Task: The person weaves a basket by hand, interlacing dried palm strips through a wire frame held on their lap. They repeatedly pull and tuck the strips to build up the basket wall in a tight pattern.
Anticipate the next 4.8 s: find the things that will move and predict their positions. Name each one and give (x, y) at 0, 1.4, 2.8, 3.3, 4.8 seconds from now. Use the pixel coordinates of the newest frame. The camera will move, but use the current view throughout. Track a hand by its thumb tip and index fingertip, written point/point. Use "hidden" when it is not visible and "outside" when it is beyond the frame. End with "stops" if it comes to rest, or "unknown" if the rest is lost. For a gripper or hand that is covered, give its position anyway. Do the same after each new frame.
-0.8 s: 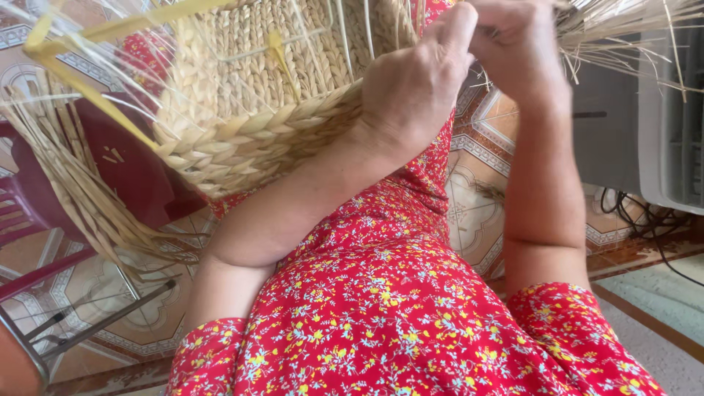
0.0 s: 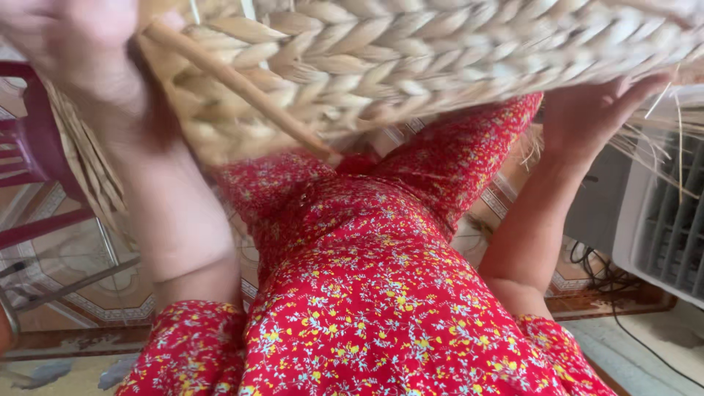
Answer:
woven basket on wire frame: (407, 61) (362, 64) (383, 58) (394, 52) (379, 54)
short dried palm strip: (242, 88) (285, 8) (238, 45) (271, 108) (271, 100)
left hand: outside/(159, 2) (199, 56)/(200, 53) (224, 59)/(228, 55) (246, 64)/(252, 61) (35, 126)/(26, 113)
right hand: (660, 89)/(619, 27) (233, 69)/(226, 73) (241, 69)/(244, 66) (279, 67)/(294, 64) (551, 28)/(556, 13)

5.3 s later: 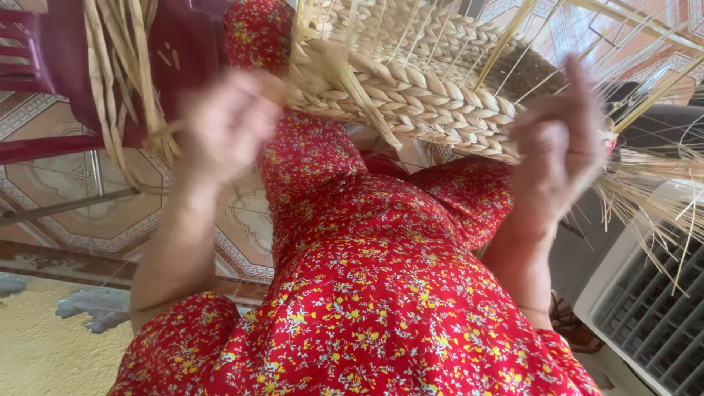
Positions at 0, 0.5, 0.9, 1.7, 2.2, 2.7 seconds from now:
woven basket on wire frame: (451, 79) (474, 84) (463, 79) (477, 80) (476, 77) (498, 84)
short dried palm strip: (363, 101) (363, 101) (363, 101) (369, 111) (368, 76) (424, 38)
long dried palm strip: (266, 59) (533, 98) (531, 107) (526, 129) (562, 131) (561, 174)
left hand: (261, 95)/(272, 93) (322, 48)/(326, 40) (344, 34)/(335, 33) (346, 52)/(339, 47) (358, 40)/(363, 33) (358, 38)/(352, 34)
right hand: (563, 121)/(581, 80) (587, 134)/(587, 133) (519, 120)/(539, 112) (351, 46)/(364, 34) (386, 97)/(387, 84) (388, 49)/(396, 29)

